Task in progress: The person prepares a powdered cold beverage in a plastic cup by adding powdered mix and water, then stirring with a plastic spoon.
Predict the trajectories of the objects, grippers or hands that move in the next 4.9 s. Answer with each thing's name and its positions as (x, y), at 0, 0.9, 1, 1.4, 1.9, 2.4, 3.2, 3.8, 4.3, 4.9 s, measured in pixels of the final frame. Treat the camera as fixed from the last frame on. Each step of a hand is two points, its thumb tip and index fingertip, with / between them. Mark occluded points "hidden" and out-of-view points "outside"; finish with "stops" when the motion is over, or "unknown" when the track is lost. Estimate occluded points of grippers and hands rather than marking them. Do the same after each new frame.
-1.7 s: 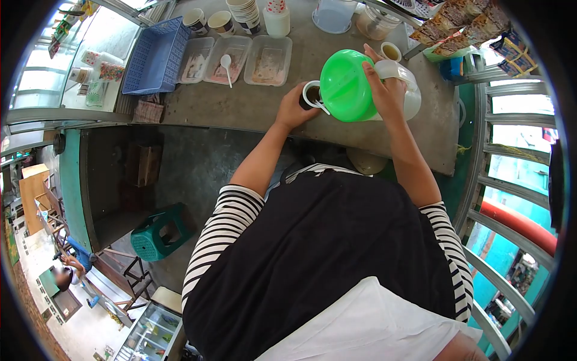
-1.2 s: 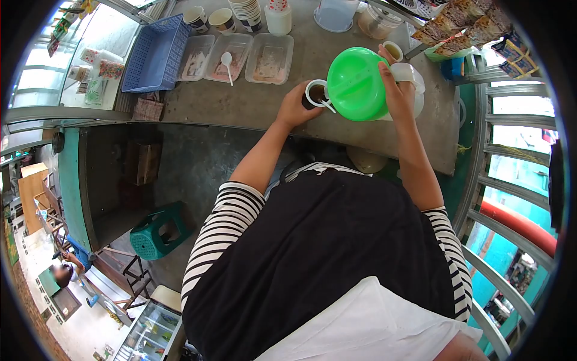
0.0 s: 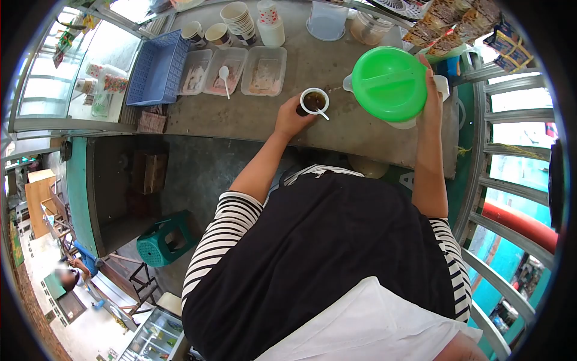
clear pitcher with green lid: (390, 86) (433, 102) stops
plastic cup of dark drink: (313, 102) (344, 60) (346, 57) (351, 51) (360, 51) stops
white plastic spoon: (322, 114) (361, 66) (363, 63) (365, 58) (368, 57) (357, 33) (333, 58) (338, 78) (340, 92) (354, 97)
stack of dotted plastic cups: (270, 25) (270, 25) (270, 25) (270, 25) (270, 25) (270, 25) (270, 25) (270, 25) (270, 25) (306, 33)
left hand: (317, 114)/(310, 94) (355, 70)/(345, 55) (359, 66)/(348, 51) (362, 61)/(352, 45) (375, 66)/(364, 38) (363, 36)/(363, 32) (309, 59)/(306, 60) (308, 83)/(306, 81) (280, 10)/outside (310, 36)/(298, 2)
right hand: (428, 69)/(419, 57) (466, 105)/(459, 97) (465, 104)/(459, 96) (464, 104)/(457, 96) (464, 103)/(457, 94) (465, 102)/(457, 95) (387, 131)/(381, 130) (326, 79)/(314, 83) (327, 91)/(317, 96) (343, 98)/(333, 101)

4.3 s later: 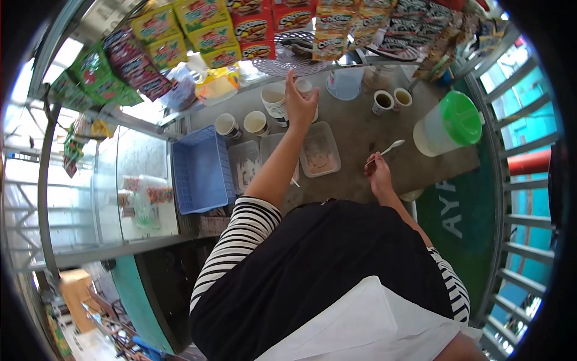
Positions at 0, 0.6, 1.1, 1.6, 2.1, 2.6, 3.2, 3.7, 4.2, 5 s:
white plastic spoon: (389, 149) (399, 148) (402, 134) (389, 105) (412, 92) (453, 100) (430, 110) (376, 144) (360, 193) (238, 219)
stack of dotted plastic cups: (306, 93) (345, 105) (343, 102) (382, 137) (378, 135) (326, 98) (310, 107) stops
plastic cup with red dots: hidden hidden hidden hidden (403, 124) (420, 130) (398, 133) (352, 174) (350, 201) (237, 230)
white plastic spoon: (295, 182) (295, 182) (295, 182) (295, 182) (295, 182) (295, 182) (295, 182) (295, 182) (295, 182) (279, 161)
left hand: (319, 90)/(292, 69) (359, 112)/(340, 81) (353, 112)/(339, 93) (388, 153)/(380, 127) (389, 153)/(378, 128) (341, 104)/(321, 92) (348, 133)/(313, 120) (371, 183)/(357, 166) (358, 216)/(351, 190) (249, 236)/(235, 222)
right hand: (378, 152)/(371, 159) (391, 152)/(384, 158) (397, 146)/(393, 153) (382, 137)/(397, 127) (396, 124)/(411, 113) (426, 124)/(438, 124) (409, 130)/(419, 131) (378, 163)/(381, 168) (359, 192)/(364, 183) (290, 169)/(289, 163)

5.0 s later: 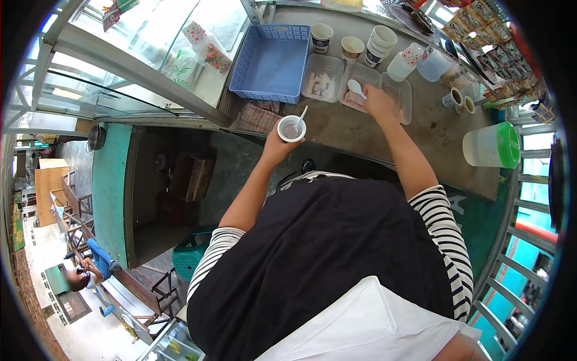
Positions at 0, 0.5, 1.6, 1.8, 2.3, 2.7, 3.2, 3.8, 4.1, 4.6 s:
white plastic spoon: (300, 118) (304, 108) (304, 108) (304, 107) (327, 103) (323, 104) (329, 110) (319, 113) (324, 114) (326, 117)
plastic cup with red dots: (291, 130) (294, 118) (293, 118) (294, 116) (314, 111) (312, 111) (312, 111) (306, 114) (310, 115) (312, 117)
white plastic spoon: (358, 89) (340, 75) (320, 91) (323, 91) (336, 81) (329, 87) (323, 102) (332, 83) (329, 82) (323, 86)
left hand: (303, 141)/(293, 121) (304, 127)/(296, 111) (303, 128)/(295, 112) (304, 128)/(296, 111) (320, 126)/(311, 104) (317, 124)/(306, 103) (314, 125)/(306, 104) (313, 124)/(304, 104) (314, 126)/(307, 107) (315, 129)/(309, 107)
right hand: (366, 101)/(366, 95) (354, 82)/(356, 78) (331, 91)/(332, 88) (333, 96)/(336, 95) (349, 86)/(352, 86) (348, 89)/(349, 90) (343, 103)/(346, 99) (346, 91)/(344, 88) (342, 91)/(342, 88) (333, 92)/(334, 89)

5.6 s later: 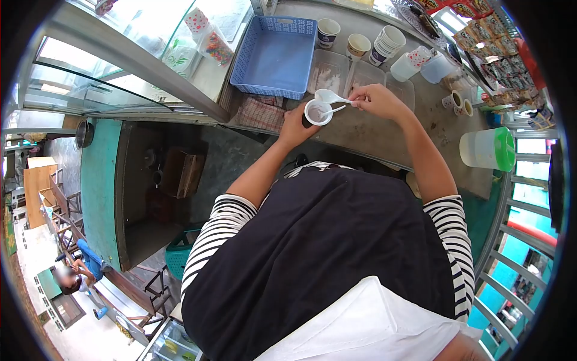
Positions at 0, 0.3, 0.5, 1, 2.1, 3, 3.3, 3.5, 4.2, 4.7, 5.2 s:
white plastic spoon: (334, 111) (333, 110) (326, 112) (326, 111) (325, 110) (325, 108) (322, 104) (333, 95) (399, 97) (458, 127) (519, 148)
plastic cup with red dots: (317, 113) (316, 111) (314, 111) (312, 111) (311, 111) (312, 109) (308, 109) (315, 100) (343, 91) (363, 98) (434, 106)
white plastic spoon: (334, 97) (332, 101) (334, 104) (336, 87) (328, 91) (341, 87) (332, 86) (324, 83) stops
left hand: (322, 124)/(314, 102) (319, 122)/(312, 102) (319, 122)/(311, 102) (315, 120)/(307, 101) (314, 119)/(306, 100) (313, 119)/(306, 101) (314, 118)/(303, 99) (323, 113)/(312, 90) (355, 104)/(345, 72) (375, 109)/(367, 77) (441, 118)/(437, 89)
right hand: (355, 105)/(352, 102) (353, 108)/(351, 105) (354, 110)/(352, 107) (353, 99)/(350, 94) (342, 97)/(339, 93) (355, 98)/(355, 93) (342, 97)/(344, 87) (342, 101)/(344, 86) (373, 98)/(368, 89) (395, 112)/(393, 105) (463, 120)/(463, 111)

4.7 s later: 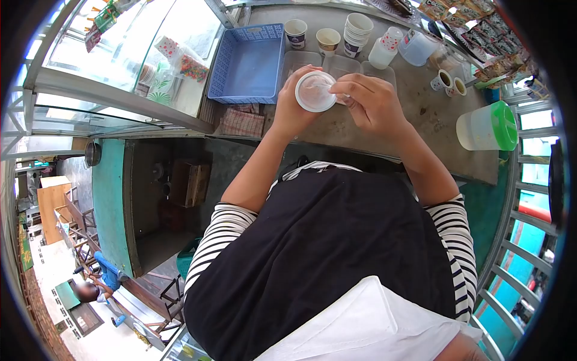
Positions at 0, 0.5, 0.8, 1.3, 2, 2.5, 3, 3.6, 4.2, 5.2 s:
clear pitcher with green lid: (488, 127) (488, 127) (488, 127) (484, 124) (485, 122) (461, 128) (462, 130) (461, 131) (463, 130) (468, 131)
white plastic spoon: (327, 91) (506, 111) (490, 115) (468, 126) (463, 127) stops
plastic cup with red dots: (316, 92) (400, 85) (422, 104) (420, 126) (423, 130) stops
left hand: (331, 101)/(316, 71) (412, 98)/(401, 66) (433, 120)/(422, 94) (426, 139)/(419, 120) (422, 141)/(420, 122) stops
right hand: (342, 100)/(334, 92) (434, 94)/(431, 83) (475, 120)/(477, 106) (515, 140)/(509, 133) (510, 123)/(503, 112) (483, 119)/(478, 104) (479, 121)/(475, 107) (474, 121)/(470, 107) (475, 121)/(471, 107) (479, 121)/(475, 106)

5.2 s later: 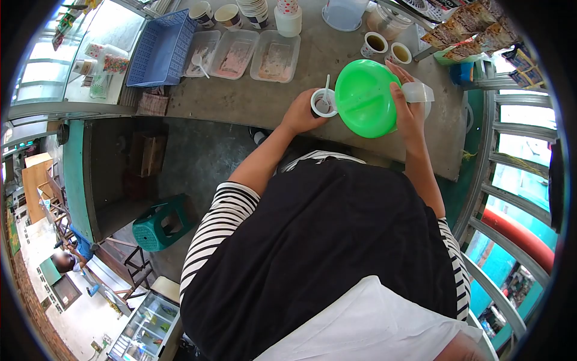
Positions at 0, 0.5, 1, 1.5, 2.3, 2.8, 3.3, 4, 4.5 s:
clear pitcher with green lid: (376, 98) (375, 100) (377, 100) (373, 99) (417, 93) (446, 108) stops
white plastic spoon: (326, 88) (326, 88) (326, 88) (326, 88) (326, 88) (342, 87) (349, 94) (335, 94) (340, 87)
plastic cup with red dots: (324, 103) (324, 103) (323, 103) (322, 103) (327, 102) (326, 102) (327, 102) (321, 90) (334, 61)
left hand: (328, 117)/(324, 92) (328, 117)/(325, 92) (327, 117)/(325, 91) (328, 118)/(326, 95) (329, 115)/(325, 93) (330, 115)/(325, 94) (331, 116)/(326, 92) (328, 104)/(323, 81) (343, 81)/(337, 45)
right hand: (392, 83)/(389, 64) (387, 85)/(383, 65) (389, 82)/(386, 64) (378, 82)/(376, 64) (447, 87)/(440, 71) (478, 129)/(471, 112) (357, 102)/(354, 91) (328, 82)/(326, 79) (349, 70)/(347, 69)

